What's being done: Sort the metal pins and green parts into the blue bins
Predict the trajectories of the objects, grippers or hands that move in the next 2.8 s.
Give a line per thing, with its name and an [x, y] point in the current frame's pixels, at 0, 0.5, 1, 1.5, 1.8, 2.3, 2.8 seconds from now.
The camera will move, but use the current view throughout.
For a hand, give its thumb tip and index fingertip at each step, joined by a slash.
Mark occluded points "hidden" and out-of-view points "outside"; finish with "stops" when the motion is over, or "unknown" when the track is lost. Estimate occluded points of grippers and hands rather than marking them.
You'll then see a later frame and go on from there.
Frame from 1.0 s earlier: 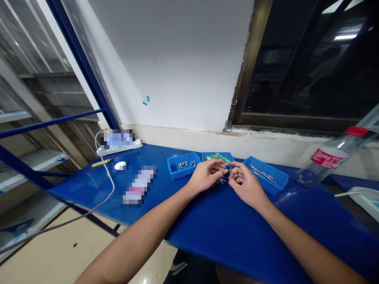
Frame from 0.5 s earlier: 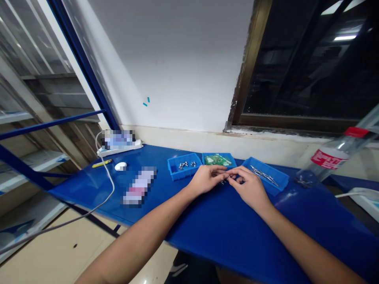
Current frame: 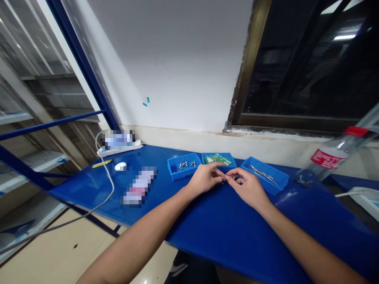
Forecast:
thin metal pin: [226, 176] [225, 174] [223, 173] [227, 173] [227, 171] [228, 184] [227, 186]
left hand: [224, 181]/[227, 168] [226, 173]/[225, 164] [226, 172]/[223, 165] [230, 175]/[229, 165] [226, 176]/[229, 168] [223, 186]/[229, 186] [221, 186]/[227, 186]
right hand: [227, 176]/[227, 177] [227, 176]/[226, 178] [224, 178]/[223, 177] [227, 176]/[225, 177] [233, 168]/[231, 169] [243, 164]/[239, 166] [238, 165]/[234, 168]

